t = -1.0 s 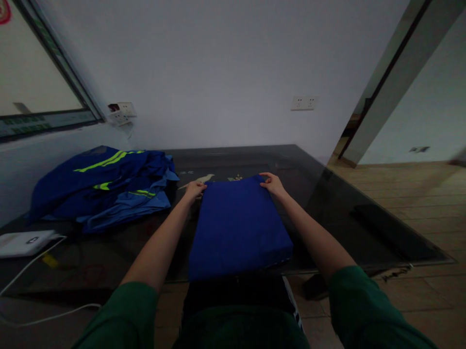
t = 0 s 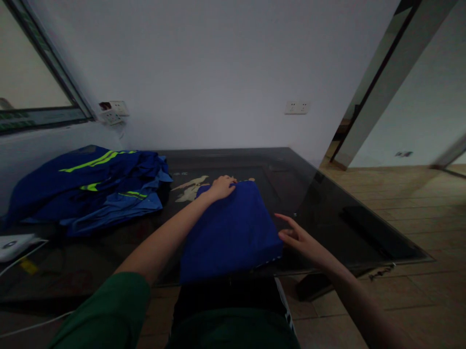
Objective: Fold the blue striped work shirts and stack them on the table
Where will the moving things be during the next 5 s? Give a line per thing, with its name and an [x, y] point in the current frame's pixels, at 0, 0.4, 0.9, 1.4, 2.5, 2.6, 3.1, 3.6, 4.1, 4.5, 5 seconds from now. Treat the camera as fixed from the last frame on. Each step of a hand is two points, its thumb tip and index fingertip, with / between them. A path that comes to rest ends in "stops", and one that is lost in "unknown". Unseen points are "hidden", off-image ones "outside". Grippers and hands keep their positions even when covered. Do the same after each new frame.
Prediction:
folded blue work shirt: [230, 230] [237, 233] [233, 230] [233, 229] [234, 228] [234, 230] [233, 228] [232, 228] [227, 211] stops
left hand: [234, 187]/[236, 183] [259, 198]/[259, 188] [219, 183]/[222, 179] [200, 188]/[201, 193] [197, 194]/[195, 184] [203, 191]/[204, 184] [210, 197]/[207, 189] [223, 202]/[221, 192] [221, 190]/[219, 182] [228, 210]/[228, 197] [216, 222]/[218, 208]
right hand: [278, 232]/[274, 215] [282, 256]/[274, 229] [277, 220]/[271, 208] [256, 190]/[255, 194] [250, 185]/[249, 178] [247, 183]/[245, 177] [240, 192]/[244, 185] [230, 201]/[230, 190] [228, 190]/[229, 181] [228, 206]/[224, 198] [237, 220]/[234, 207]

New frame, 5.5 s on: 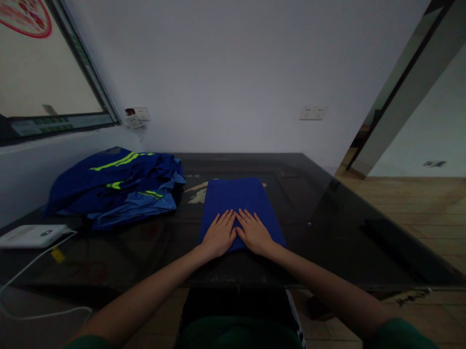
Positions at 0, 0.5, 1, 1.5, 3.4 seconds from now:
folded blue work shirt: [237, 212] [237, 213] [237, 211] [238, 210] [328, 183]
left hand: [236, 228]/[237, 214] [236, 234]/[235, 218] [249, 246]/[245, 220] [247, 241]/[246, 219] [326, 201]/[323, 193]
right hand: [236, 227]/[235, 214] [253, 233]/[253, 217] [252, 241]/[250, 223] [253, 241]/[250, 223] unknown

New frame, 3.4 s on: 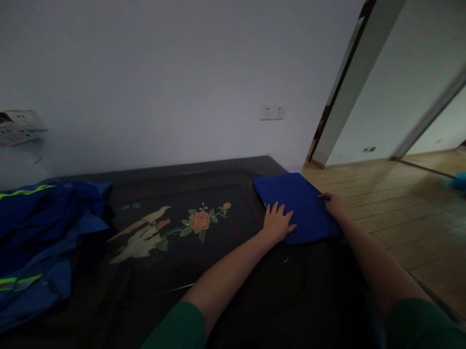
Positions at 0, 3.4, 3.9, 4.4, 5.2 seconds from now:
folded blue work shirt: [299, 206] [323, 255] stops
blue work shirt with neon stripes: [40, 228] hidden [86, 335] [152, 332] outside

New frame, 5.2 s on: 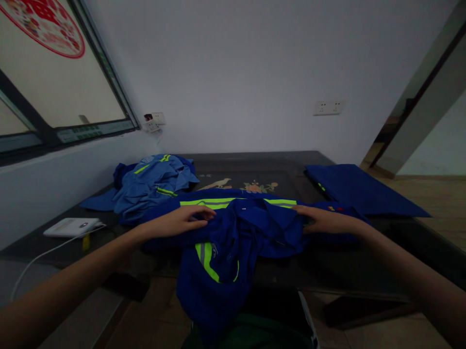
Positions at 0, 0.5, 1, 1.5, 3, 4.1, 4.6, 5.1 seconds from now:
blue work shirt with neon stripes: [234, 240] [235, 241] [239, 233] [243, 222] [232, 256] [236, 252] [231, 226] [233, 248]
left hand: [208, 229]/[218, 220] [216, 234]/[216, 229] [204, 179]/[205, 179] [166, 148]/[176, 140] [182, 217]/[186, 211] [189, 218]/[188, 221] [154, 141]/[158, 145] [175, 196]/[174, 192]
right hand: [300, 231]/[285, 221] [299, 230]/[286, 220] [290, 200]/[286, 199] [350, 114]/[355, 115] [294, 243]/[285, 239] [283, 228]/[280, 229] [299, 153]/[303, 151] [318, 220]/[319, 218]

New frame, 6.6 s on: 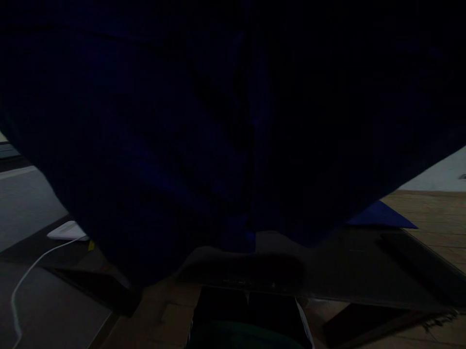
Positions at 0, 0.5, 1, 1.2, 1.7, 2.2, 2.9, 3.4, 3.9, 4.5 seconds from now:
blue work shirt with neon stripes: hidden hidden [277, 191] [279, 190] [282, 183] [282, 185] [283, 170] [283, 176] [282, 169] [283, 171]

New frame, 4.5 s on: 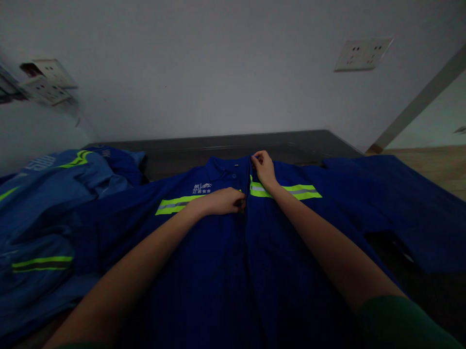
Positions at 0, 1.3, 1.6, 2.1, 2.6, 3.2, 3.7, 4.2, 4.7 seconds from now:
blue work shirt with neon stripes: [246, 250] [242, 245] [242, 245] [242, 244] [243, 244] [248, 275] [245, 280] [245, 271] [246, 318]
left hand: [240, 208]/[241, 209] [232, 163]/[231, 169] [233, 161]/[232, 168] [233, 166]/[236, 169] [231, 171]/[232, 165] outside/[271, 343] [251, 308]/[251, 315] [258, 344]/[272, 316] outside
right hand: [252, 157]/[253, 157] [236, 167]/[236, 168] [238, 164]/[237, 166] [238, 166]/[238, 167] [238, 167]/[237, 168] [233, 170]/[233, 168] [233, 167]/[232, 165] [234, 171]/[233, 170] [239, 182]/[232, 177]

